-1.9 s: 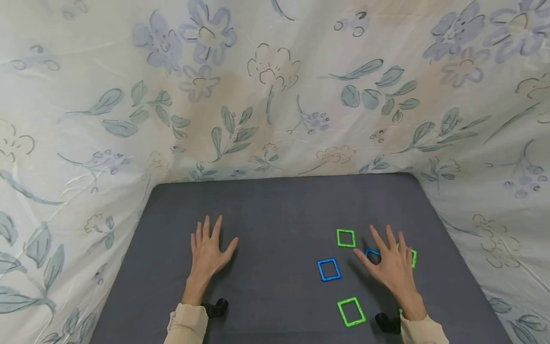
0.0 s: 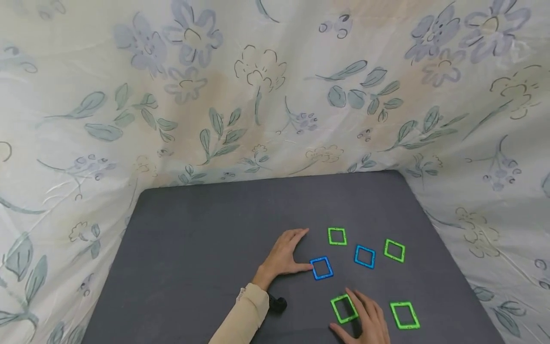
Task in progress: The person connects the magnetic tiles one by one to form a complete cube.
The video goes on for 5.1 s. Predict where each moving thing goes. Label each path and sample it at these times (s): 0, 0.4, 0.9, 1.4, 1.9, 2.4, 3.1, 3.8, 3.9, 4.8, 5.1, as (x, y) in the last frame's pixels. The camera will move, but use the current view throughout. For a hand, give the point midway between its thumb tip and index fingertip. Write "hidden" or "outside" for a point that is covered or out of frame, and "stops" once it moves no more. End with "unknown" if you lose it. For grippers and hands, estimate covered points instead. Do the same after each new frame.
blue square magnetic tile: (322, 269) (324, 268) (324, 262) (306, 259) (267, 248) stops
green square magnetic tile: (345, 308) (345, 308) (345, 308) (345, 308) (345, 308) (344, 308) (342, 301) (317, 264) (310, 255) (276, 241) (276, 243)
left hand: (313, 249) (323, 257) (328, 261) (309, 257) (269, 246) (264, 246) (268, 248) stops
right hand: (340, 309) (340, 309) (338, 309) (339, 308) (339, 307) (340, 304) (340, 295) (317, 263) (310, 256) (276, 240) (276, 244)

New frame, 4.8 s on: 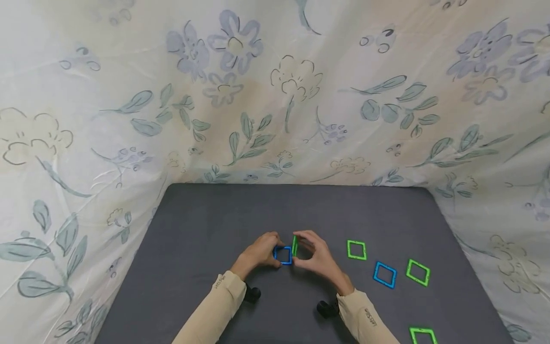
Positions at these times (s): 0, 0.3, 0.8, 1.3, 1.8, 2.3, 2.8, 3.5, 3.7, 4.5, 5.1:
blue square magnetic tile: (284, 255) (283, 255) (283, 256) (283, 255) (284, 257) (283, 260) (283, 263) stops
green square magnetic tile: (295, 248) (294, 251) (292, 253) (292, 253) (291, 253) (291, 256) (290, 256) (287, 254) stops
right hand: (294, 248) (294, 251) (292, 253) (292, 253) (292, 254) (292, 257) (293, 257) (339, 236) (346, 236) (352, 251) (352, 254)

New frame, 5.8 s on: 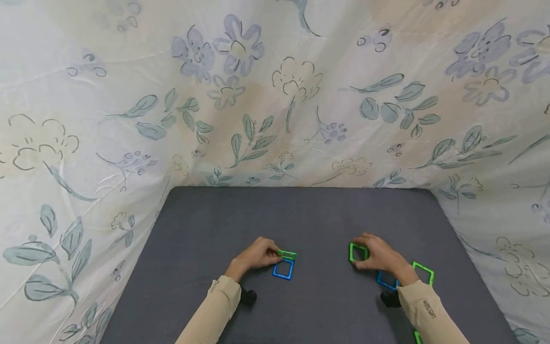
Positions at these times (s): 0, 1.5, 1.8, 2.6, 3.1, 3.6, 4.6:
green square magnetic tile: (358, 253) (303, 254) (296, 258) (296, 264) stops
left hand: (284, 260) (284, 260) (284, 260) (286, 258) (286, 258) (285, 258) (304, 256)
right hand: (355, 254) (304, 255) (297, 259) (297, 264) (295, 265) stops

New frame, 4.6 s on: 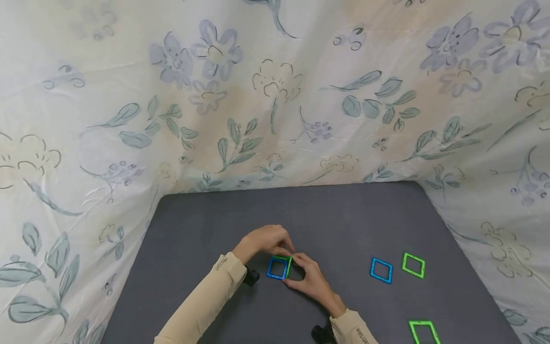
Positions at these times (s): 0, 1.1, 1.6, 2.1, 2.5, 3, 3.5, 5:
green square magnetic tile: (280, 258) (275, 260) (271, 269) stops
green square magnetic tile: (288, 268) (288, 264) (282, 262) (278, 262) stops
blue square magnetic tile: (382, 270) (382, 270) (382, 270) (382, 270) (382, 271) (383, 270) (382, 267) (336, 255)
left hand: (295, 256) (289, 256) (277, 259) (271, 263) stops
right hand: (286, 270) (299, 264) (350, 254) (368, 270) (376, 273) (378, 268) (377, 268) (336, 255)

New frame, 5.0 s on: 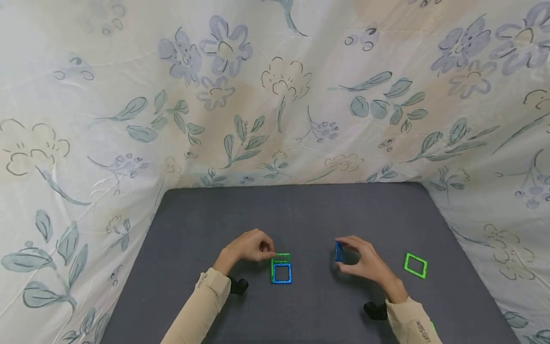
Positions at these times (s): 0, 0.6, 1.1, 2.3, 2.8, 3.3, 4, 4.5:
blue square magnetic tile: (339, 254) (305, 260) (298, 263) (289, 267) stops
right hand: (339, 253) (305, 261) (298, 263) (289, 266) (289, 268) (290, 268) (290, 267) (309, 261)

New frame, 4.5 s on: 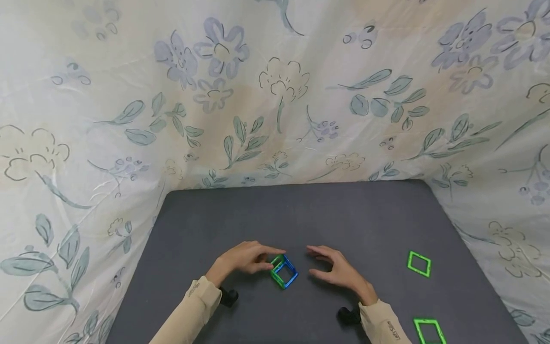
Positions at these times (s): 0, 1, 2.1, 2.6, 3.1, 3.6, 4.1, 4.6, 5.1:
green square magnetic tile: (419, 264) (419, 264) (417, 264) (417, 264) (415, 261) (379, 250) (336, 261) (316, 266) (300, 272)
right hand: (311, 261) (395, 248) (412, 262) (414, 264) (412, 262) (381, 248) (338, 261) (318, 267) (302, 272)

